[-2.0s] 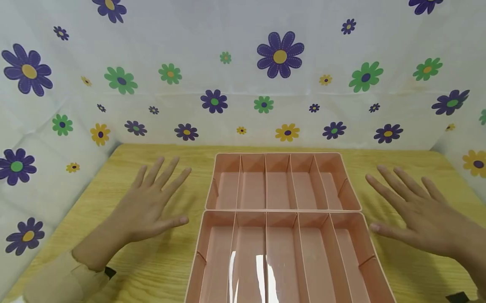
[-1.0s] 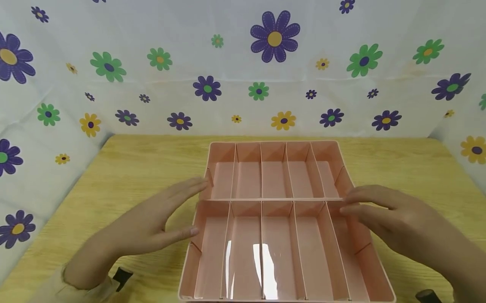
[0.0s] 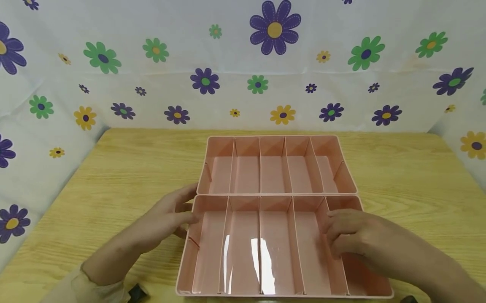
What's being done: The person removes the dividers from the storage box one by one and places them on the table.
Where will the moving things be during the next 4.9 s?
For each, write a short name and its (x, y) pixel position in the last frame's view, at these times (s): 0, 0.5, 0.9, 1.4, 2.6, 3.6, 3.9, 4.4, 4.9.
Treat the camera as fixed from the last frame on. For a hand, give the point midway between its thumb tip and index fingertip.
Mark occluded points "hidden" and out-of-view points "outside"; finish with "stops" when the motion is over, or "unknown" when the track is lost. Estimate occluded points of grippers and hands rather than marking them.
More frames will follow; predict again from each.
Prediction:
pink plastic divider: (334, 244) (334, 244) (335, 243) (336, 241) hidden (383, 181) (372, 150) (365, 139) (368, 141)

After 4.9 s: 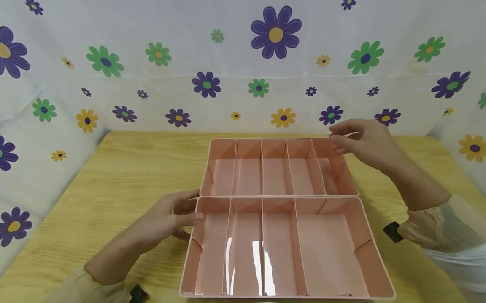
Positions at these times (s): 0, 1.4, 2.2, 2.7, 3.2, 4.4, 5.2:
pink plastic divider: (316, 167) (317, 166) (317, 166) (317, 165) (318, 162) (325, 150) (394, 112)
right hand: (317, 138) (300, 165) (300, 164) (301, 163) (302, 161) (323, 139) (389, 119)

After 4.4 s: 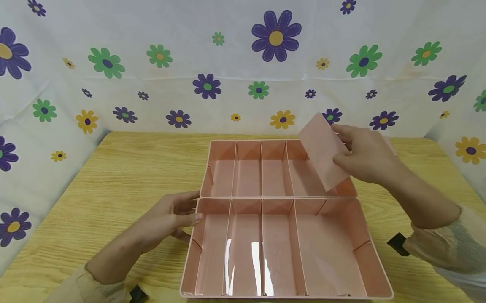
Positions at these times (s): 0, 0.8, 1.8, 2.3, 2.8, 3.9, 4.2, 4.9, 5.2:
pink plastic divider: (325, 151) (395, 115) (427, 173) (427, 172) (421, 162) (416, 149) stops
right hand: (322, 141) (387, 122) (420, 179) (401, 172) (392, 157) (384, 144) unknown

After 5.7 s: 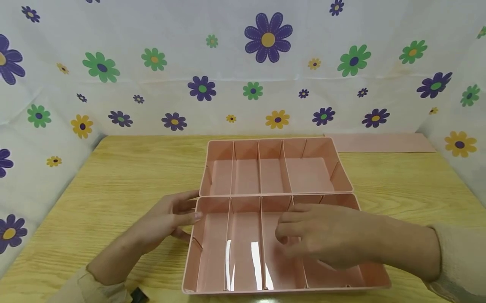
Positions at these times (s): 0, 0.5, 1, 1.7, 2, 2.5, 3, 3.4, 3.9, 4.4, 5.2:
pink storage box: (276, 210) (277, 209) (276, 209) (276, 209) (277, 209) (276, 210) (267, 212) stops
pink plastic divider: (298, 241) (298, 241) (303, 230) (342, 160) (364, 145) (367, 168) (359, 169) (358, 166) (358, 161) (363, 157) (363, 157)
right hand: (286, 242) (285, 249) (293, 243) (342, 163) (358, 148) (354, 171) (340, 182) (338, 176) (338, 173) (344, 143) (271, 166)

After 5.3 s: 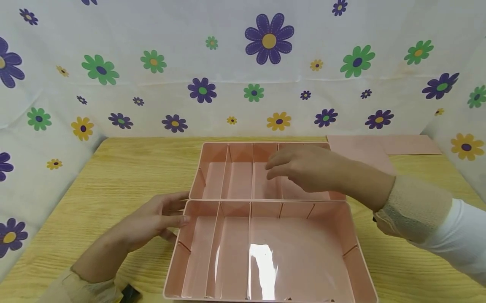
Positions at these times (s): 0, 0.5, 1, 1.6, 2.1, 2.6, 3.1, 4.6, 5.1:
pink plastic divider: (279, 172) (279, 171) (280, 168) (280, 160) (292, 149) (406, 118) (437, 156) (422, 166) (419, 165)
right hand: (268, 174) (266, 191) (270, 185) (272, 177) (285, 158) (370, 131) (405, 159) (392, 169) (389, 169)

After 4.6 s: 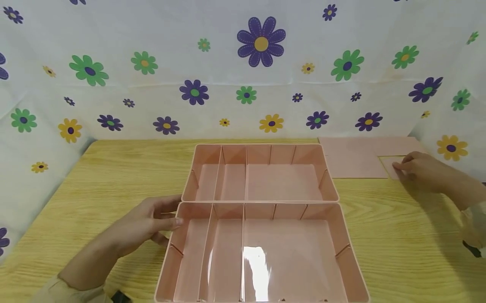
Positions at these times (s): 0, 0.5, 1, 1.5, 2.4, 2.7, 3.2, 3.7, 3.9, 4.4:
right hand: (381, 170) (378, 170) (379, 168) (378, 169) (378, 167) (379, 157) (304, 162) (233, 222) (215, 242) (235, 252)

